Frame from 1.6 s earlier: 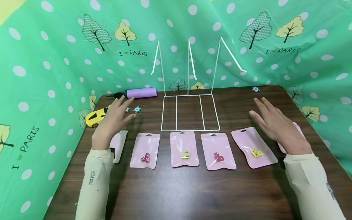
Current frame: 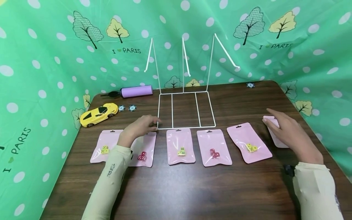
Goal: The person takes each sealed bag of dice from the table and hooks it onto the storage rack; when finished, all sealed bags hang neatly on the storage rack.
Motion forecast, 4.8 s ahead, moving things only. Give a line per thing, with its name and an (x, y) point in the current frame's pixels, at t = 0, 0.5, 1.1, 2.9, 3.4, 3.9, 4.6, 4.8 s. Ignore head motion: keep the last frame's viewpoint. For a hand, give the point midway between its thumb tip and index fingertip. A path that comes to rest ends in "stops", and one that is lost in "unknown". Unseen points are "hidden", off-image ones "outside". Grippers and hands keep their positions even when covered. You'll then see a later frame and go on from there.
pink bag with red dice: (278, 133) (278, 133) (278, 133) hidden hidden (280, 131) (281, 119) (280, 115)
right hand: (273, 113) (280, 117) (296, 126) unknown

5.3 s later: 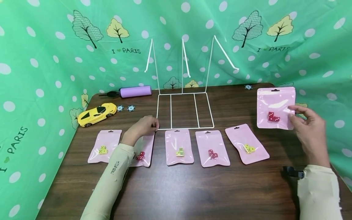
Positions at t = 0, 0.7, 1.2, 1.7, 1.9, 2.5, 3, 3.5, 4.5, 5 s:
pink bag with red dice: (276, 108) (269, 103) (264, 97) (264, 93) (262, 93) (249, 92) (240, 92) (235, 92) (224, 75) (221, 69)
right hand: (296, 111) (289, 106) (286, 100) (286, 96) (284, 96) (270, 95) (261, 94) (255, 92) (241, 77) (237, 69)

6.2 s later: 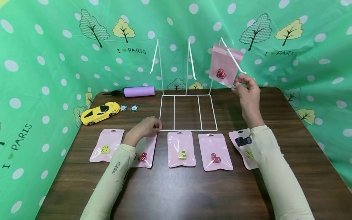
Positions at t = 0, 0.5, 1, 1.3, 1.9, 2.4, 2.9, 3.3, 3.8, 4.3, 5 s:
pink bag with yellow dice: (245, 149) (245, 149) (245, 149) (245, 149) (245, 149) (245, 149) (245, 149) (245, 149) (245, 149) (251, 150) (255, 147)
right hand: (243, 79) (249, 90) (262, 101) (267, 109) (272, 125) (276, 140) (276, 147) (276, 148) (274, 148) stops

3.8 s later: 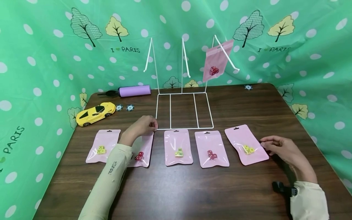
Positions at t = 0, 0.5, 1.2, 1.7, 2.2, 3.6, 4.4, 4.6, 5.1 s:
pink bag with yellow dice: (246, 144) (245, 145) (249, 142) (247, 140) (247, 136) (252, 116) (247, 108) (246, 107) (249, 104)
right hand: (269, 143) (264, 143) (266, 142) (265, 140) (264, 135) (271, 118) (268, 109) (268, 108) (270, 105)

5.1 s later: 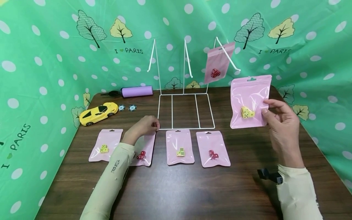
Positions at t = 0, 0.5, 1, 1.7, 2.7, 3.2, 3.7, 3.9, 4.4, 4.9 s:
pink bag with yellow dice: (250, 102) (242, 93) (237, 93) (232, 89) (225, 74) (222, 69) stops
right hand: (270, 105) (263, 97) (258, 95) (252, 91) (242, 75) (239, 71) (239, 76) (240, 79) (237, 91) (239, 109)

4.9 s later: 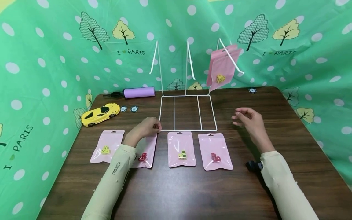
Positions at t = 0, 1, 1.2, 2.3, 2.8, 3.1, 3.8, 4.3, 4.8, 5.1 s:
pink bag with red dice: (215, 152) (215, 152) (215, 152) (215, 152) (215, 151) (216, 151) (216, 150) (217, 141) (218, 135) (219, 132)
right hand: (242, 111) (240, 143) (239, 145) (233, 150) (234, 151) (234, 152) (232, 148) (234, 140) (237, 136) (238, 132)

